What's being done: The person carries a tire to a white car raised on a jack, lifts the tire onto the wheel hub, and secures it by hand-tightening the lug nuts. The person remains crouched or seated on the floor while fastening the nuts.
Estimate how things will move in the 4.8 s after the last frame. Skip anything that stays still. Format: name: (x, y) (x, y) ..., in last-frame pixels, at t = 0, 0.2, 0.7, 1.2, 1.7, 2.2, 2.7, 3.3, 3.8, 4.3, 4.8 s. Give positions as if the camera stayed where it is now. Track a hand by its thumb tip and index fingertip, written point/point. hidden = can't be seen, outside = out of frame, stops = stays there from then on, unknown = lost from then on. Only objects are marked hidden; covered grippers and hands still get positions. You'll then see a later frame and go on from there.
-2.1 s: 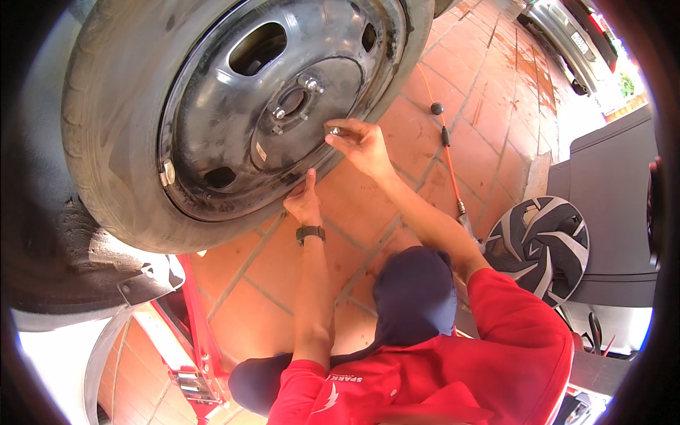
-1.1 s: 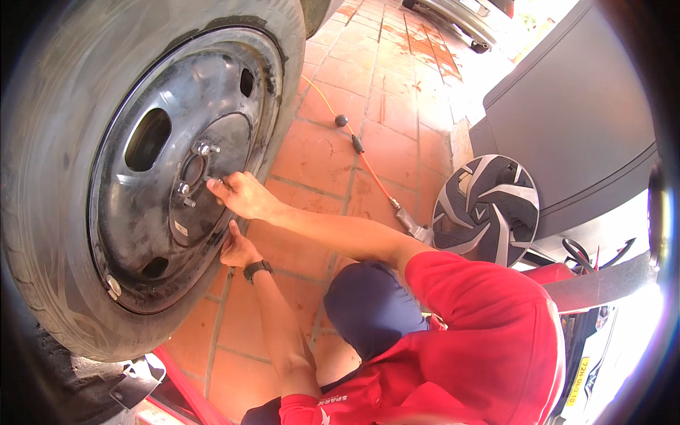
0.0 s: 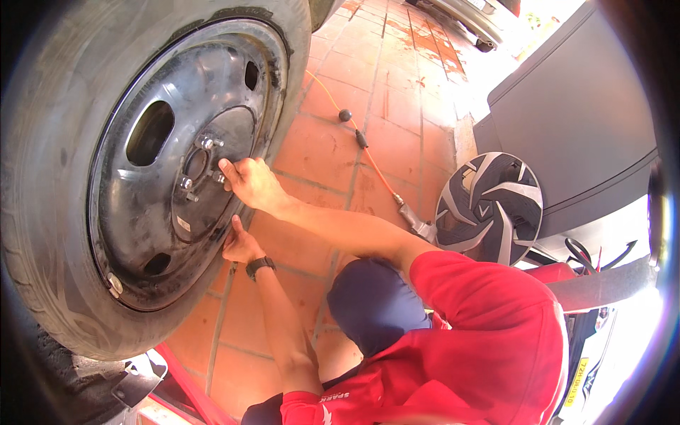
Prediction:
left hand: (234, 215)/(238, 223) (235, 215)/(238, 222) (234, 216)/(235, 221) (238, 217)/(239, 221) (239, 215)/(239, 221) (237, 214)/(239, 220) (236, 215)/(236, 221) (234, 216)/(235, 220) (234, 216)/(235, 220) (233, 218)/(235, 222) (202, 237)/(228, 224)
right hand: (216, 168)/(233, 184) (221, 165)/(233, 178) (214, 173)/(232, 185) (219, 172)/(234, 172) (216, 172)/(236, 187) (223, 161)/(233, 182) (216, 166)/(228, 182) (221, 212)/(227, 187) (215, 187)/(232, 179) (215, 165)/(218, 202) (241, 253)/(238, 249)

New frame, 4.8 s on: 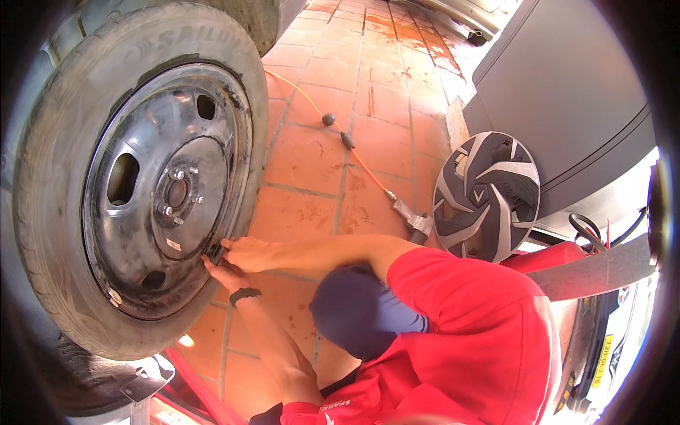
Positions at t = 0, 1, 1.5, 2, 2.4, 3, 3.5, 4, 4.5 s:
chrome lug nut: hidden (250, 259) (266, 268) (263, 272) (260, 274) (260, 263) (250, 255) stops
left hand: (202, 254)/(226, 239) (244, 251)/(242, 240) (259, 258)/(257, 250) (256, 262)/(255, 254) (253, 265)/(252, 259) (251, 255)/(256, 256) (240, 245)/(251, 251) (242, 247)/(250, 254) (242, 246)/(246, 254)
right hand: (239, 265)/(236, 262) (206, 176)/(215, 164) (199, 174)/(209, 162) (197, 153)/(209, 181) (193, 164)/(213, 194) (195, 161)/(215, 176) (199, 168)/(204, 163) (195, 162)/(211, 177) (191, 169)/(214, 175)

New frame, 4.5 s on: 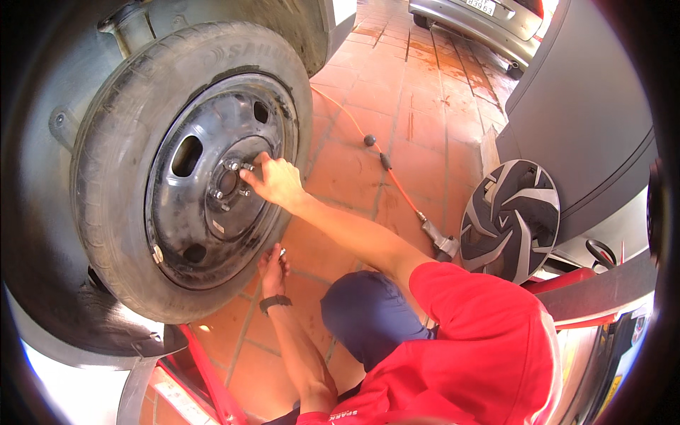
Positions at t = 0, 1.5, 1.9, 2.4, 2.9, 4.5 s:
chrome lug nut: (283, 252) hidden (279, 219) (279, 216) (252, 195) (222, 214)
left hand: (277, 243)/(279, 251) (273, 231)/(267, 232) (270, 224)/(266, 224) (251, 225)/(262, 230) (245, 237)/(261, 234) (255, 251)/(261, 253)
right hand: (242, 166)/(261, 175) (246, 160)/(259, 176) (250, 161)/(269, 166) (265, 236)/(256, 226) (236, 212)/(239, 203) (230, 238)/(239, 210)

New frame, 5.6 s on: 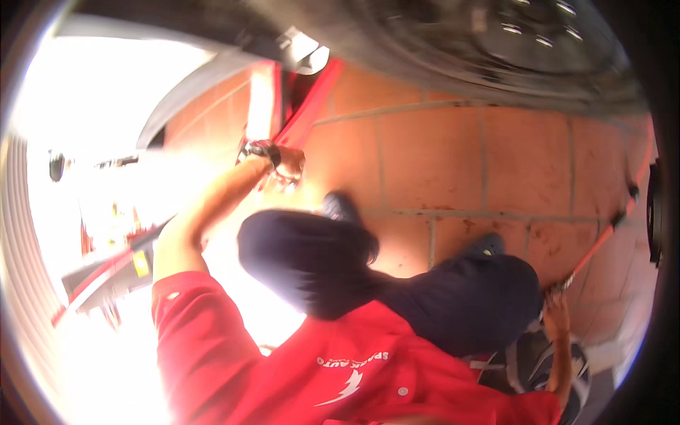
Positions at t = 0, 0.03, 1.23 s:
pneumatic impact wrench with orange hose: (552, 296) (555, 292) (543, 320)
left hand: (300, 174)/(297, 175) (288, 181)/(284, 184) (261, 143)/(254, 146)
right hand: (547, 294)/(553, 277) (548, 292)/(554, 275) (519, 319)/(543, 299)

